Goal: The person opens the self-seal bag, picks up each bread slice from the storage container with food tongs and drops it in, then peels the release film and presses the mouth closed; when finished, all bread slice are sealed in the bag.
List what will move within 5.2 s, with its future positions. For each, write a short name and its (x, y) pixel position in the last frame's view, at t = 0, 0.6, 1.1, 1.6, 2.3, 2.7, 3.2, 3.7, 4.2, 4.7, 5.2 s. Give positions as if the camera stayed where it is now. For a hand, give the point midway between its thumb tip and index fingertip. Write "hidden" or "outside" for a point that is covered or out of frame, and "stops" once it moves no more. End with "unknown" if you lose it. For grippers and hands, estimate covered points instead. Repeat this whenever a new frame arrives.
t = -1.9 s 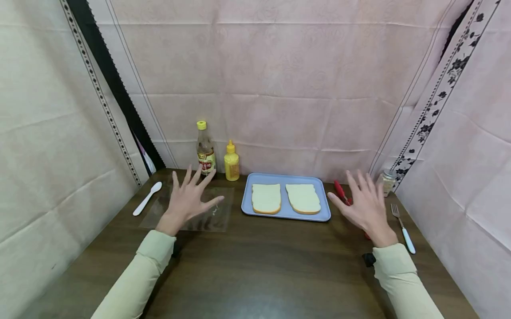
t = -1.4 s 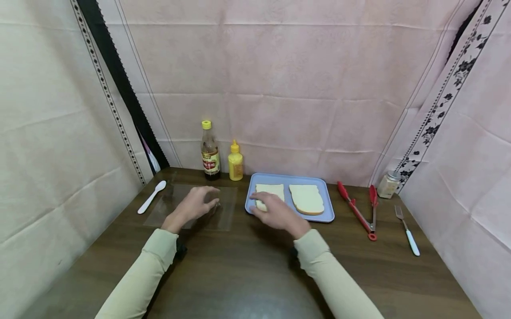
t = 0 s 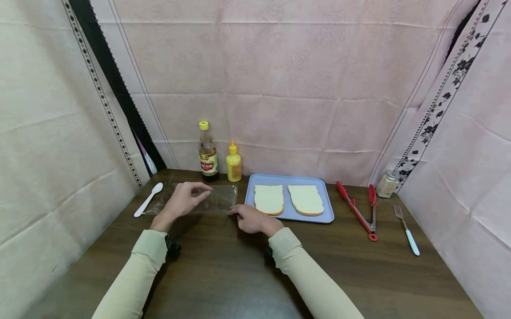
red food tongs: (363, 211) (363, 211) (363, 211) (366, 212) (337, 215) (325, 224) (327, 225) (331, 222) (333, 221) (331, 214) (310, 213)
white bread slice: (306, 199) (306, 199) (306, 199) (306, 199) (306, 199) (306, 199) (306, 199) (306, 198) (307, 198) (302, 192) (273, 193)
right hand: (231, 215) (309, 198) (366, 207) (362, 209) (333, 212) (321, 220) (324, 220) (326, 220) (327, 224) (326, 214) (302, 213)

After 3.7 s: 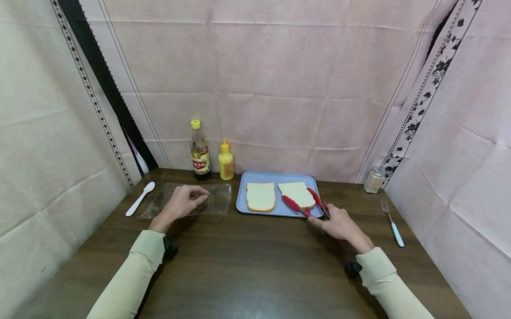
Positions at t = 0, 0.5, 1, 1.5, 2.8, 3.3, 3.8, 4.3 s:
red food tongs: (316, 212) (317, 210) (317, 205) (297, 204) (254, 210) (245, 208) (237, 207) (230, 205)
white bread slice: (297, 195) (297, 194) (293, 188) (265, 190) (223, 202) (215, 202) (209, 202) (204, 200)
right hand: (316, 216) (316, 219) (316, 209) (293, 209) (255, 209) (246, 207) (237, 208) (230, 208)

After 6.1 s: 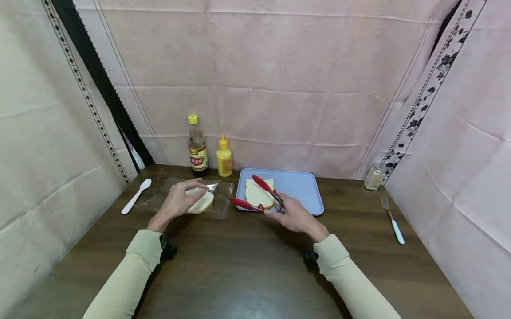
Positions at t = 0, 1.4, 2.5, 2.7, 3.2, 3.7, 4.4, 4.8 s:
red food tongs: (269, 203) (296, 202) (295, 199) (291, 199) (281, 204) (274, 207) (258, 204) (251, 203)
white bread slice: (259, 194) (266, 186) (262, 184) (257, 186) (242, 194) (234, 200) (221, 196) (215, 196)
right hand: (269, 211) (293, 207) (291, 201) (289, 201) (280, 206) (272, 208) (257, 204) (250, 203)

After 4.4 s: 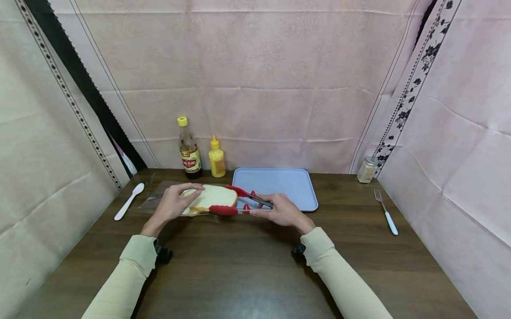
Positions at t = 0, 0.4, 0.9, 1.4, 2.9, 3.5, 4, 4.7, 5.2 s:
red food tongs: (252, 204) (245, 203) (241, 200) (238, 205) (228, 199) (221, 198) (220, 202) (216, 204) (215, 203)
white bread slice: (213, 198) (207, 197) (204, 196) (204, 198) (199, 194) (194, 193) stops
right hand: (250, 204) (244, 203) (239, 200) (238, 204) (228, 200) (219, 201) (219, 203) (216, 204) (212, 206)

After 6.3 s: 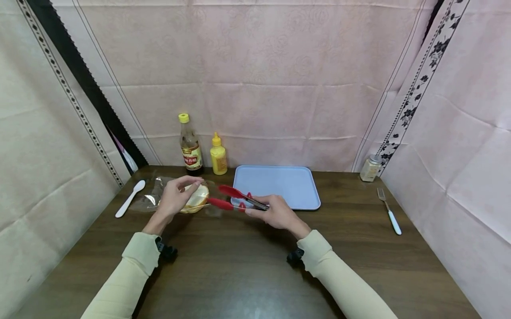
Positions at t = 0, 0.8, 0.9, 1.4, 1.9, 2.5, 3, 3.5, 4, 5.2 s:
red food tongs: (247, 202) (304, 191) (311, 190) (341, 191) (345, 195) (342, 199) stops
white bread slice: (192, 194) (190, 195) (189, 195) (188, 195) (188, 195) (188, 195) (182, 196) (182, 196) (180, 196) (186, 197)
left hand: (200, 182) (199, 194) (199, 194) (199, 195) (199, 195) (200, 194) (206, 184) (217, 180) (217, 186) (220, 186)
right hand: (246, 204) (301, 191) (309, 190) (340, 191) (344, 199) (342, 205) (328, 187) (258, 177) (220, 189) (221, 184)

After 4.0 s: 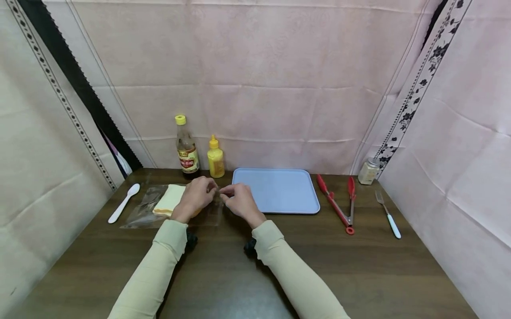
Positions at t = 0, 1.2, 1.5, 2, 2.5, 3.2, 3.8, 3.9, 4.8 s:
thin clear release film strip: hidden hidden hidden (219, 199) (222, 203) (227, 204) (236, 211) (238, 213) (253, 221)
right hand: (218, 193) (219, 187) (219, 188) (222, 189) (224, 192) (234, 201) (248, 213) (251, 215) (278, 223)

